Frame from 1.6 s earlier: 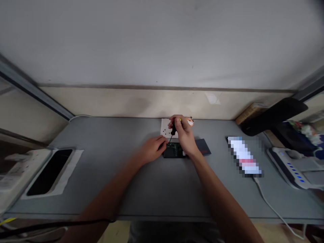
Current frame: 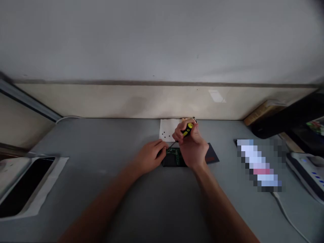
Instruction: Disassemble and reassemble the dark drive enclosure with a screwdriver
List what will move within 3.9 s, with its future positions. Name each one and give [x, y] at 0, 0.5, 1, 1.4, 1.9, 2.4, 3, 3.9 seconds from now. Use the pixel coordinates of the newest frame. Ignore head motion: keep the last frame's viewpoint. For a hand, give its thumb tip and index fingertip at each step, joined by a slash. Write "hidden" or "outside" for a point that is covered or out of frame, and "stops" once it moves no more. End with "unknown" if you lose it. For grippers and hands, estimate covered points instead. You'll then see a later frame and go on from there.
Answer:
black and yellow screwdriver: [182, 134] [182, 135] [181, 136] [182, 135] [183, 135] [183, 136] [184, 137] [214, 129]
left hand: [165, 148]/[167, 151] [165, 148]/[168, 151] [165, 148]/[168, 151] [165, 148]/[168, 151] [165, 148]/[168, 151] [165, 148]/[168, 151] [165, 148]/[168, 151] [169, 143]/[170, 144]
right hand: [196, 118]/[185, 130] [192, 121]/[181, 132] [192, 121]/[182, 133] [193, 120]/[182, 133] [193, 121]/[183, 133] [194, 122]/[183, 134] [195, 121]/[183, 134] [243, 112]/[224, 123]

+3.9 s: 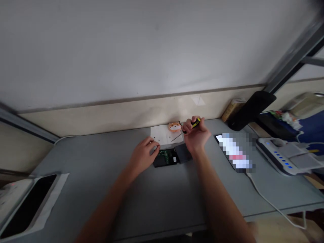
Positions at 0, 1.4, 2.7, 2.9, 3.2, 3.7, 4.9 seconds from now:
black and yellow screwdriver: [188, 128] [206, 128] [186, 142] [186, 142] [186, 142] [186, 142] hidden
green circuit board: [168, 156] [179, 175] [173, 174] stops
left hand: [158, 145]/[160, 147] [182, 182]/[183, 164] [152, 153]/[153, 157] [152, 152]/[154, 156] [153, 152]/[155, 157] [154, 153]/[157, 155] unknown
right hand: [206, 112]/[195, 123] [225, 115]/[218, 122] [177, 143]/[178, 143] stops

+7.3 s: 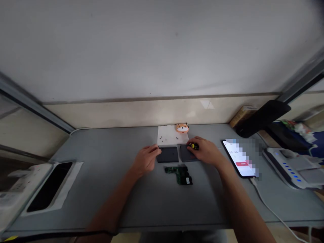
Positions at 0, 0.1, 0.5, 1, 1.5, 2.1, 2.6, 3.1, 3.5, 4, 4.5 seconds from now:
black and yellow screwdriver: [195, 146] [196, 146] [196, 146] [195, 146] [196, 145] [197, 145] [194, 182] [184, 151] [180, 155] [180, 156] [198, 143]
green circuit board: [180, 174] [180, 174] [180, 174] [180, 174] [180, 174] [180, 174] [179, 175] [171, 150] [170, 151] [171, 153] [172, 155]
left hand: [153, 152]/[160, 156] [154, 152]/[160, 156] [153, 151]/[159, 155] [153, 150]/[158, 155] [154, 151]/[159, 156] [152, 150]/[155, 156] [150, 148]/[153, 152] [154, 151]/[158, 148] [155, 152]/[159, 150] [156, 152]/[160, 150] [159, 149]/[164, 144]
right hand: [189, 147]/[187, 147] [189, 147]/[187, 146] [189, 147]/[186, 146] [189, 147]/[186, 146] [189, 147]/[187, 146] [190, 146]/[188, 145] [184, 188]/[180, 177] [177, 158]/[175, 152] [174, 160]/[171, 154] [174, 161]/[171, 154] [190, 138]/[185, 140]

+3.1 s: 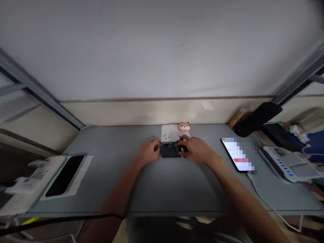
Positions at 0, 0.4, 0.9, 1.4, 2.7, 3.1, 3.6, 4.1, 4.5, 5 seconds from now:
black and yellow screwdriver: [186, 147] [183, 151] [183, 152] [199, 139] [195, 134] [198, 136] [193, 137] [199, 136] [196, 138] [193, 139]
green circuit board: [175, 145] [173, 148] [174, 149] [175, 151] stops
left hand: [158, 147]/[162, 145] [159, 148]/[163, 146] [160, 148]/[164, 147] [164, 145]/[168, 140] [174, 158]/[179, 147] [175, 158]/[174, 152] [172, 144]/[173, 144] [173, 140]/[173, 142] [174, 145]/[172, 147] [175, 146]/[173, 148]
right hand: [180, 153]/[177, 148] [177, 155]/[174, 150] [177, 156]/[174, 150] [192, 134]/[187, 136] [201, 125]/[195, 134] [204, 124]/[198, 134] [200, 126]/[194, 136] [205, 124]/[199, 134] [199, 126]/[195, 137] [196, 128]/[193, 139]

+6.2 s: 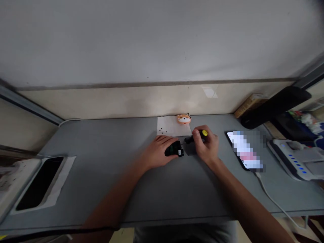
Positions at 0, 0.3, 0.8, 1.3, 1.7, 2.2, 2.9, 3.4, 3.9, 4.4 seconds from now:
black and yellow screwdriver: [193, 138] [193, 139] [185, 135] [189, 135] [188, 138] [195, 136] [191, 136] stops
right hand: [193, 130]/[193, 135] [192, 131]/[192, 136] [175, 132]/[182, 138] [183, 129]/[189, 136] [181, 133]/[186, 140] [195, 126]/[197, 135] [188, 127]/[192, 136] [188, 127]/[193, 136] stops

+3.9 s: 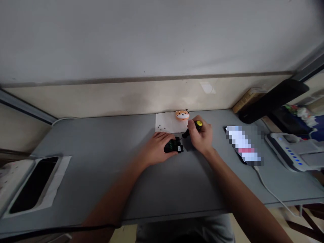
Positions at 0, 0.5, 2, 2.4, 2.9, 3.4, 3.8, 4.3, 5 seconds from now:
black and yellow screwdriver: [191, 130] [190, 129] [192, 127] [187, 127] [190, 127] [193, 127] [192, 127] [191, 126] [194, 124]
right hand: [189, 120]/[192, 130] [188, 120]/[192, 129] [192, 116]/[191, 123] [195, 115]/[188, 124] [189, 119]/[192, 122] [190, 118]/[193, 123] [197, 117]/[196, 122] [195, 117]/[193, 121] [203, 110]/[189, 119]

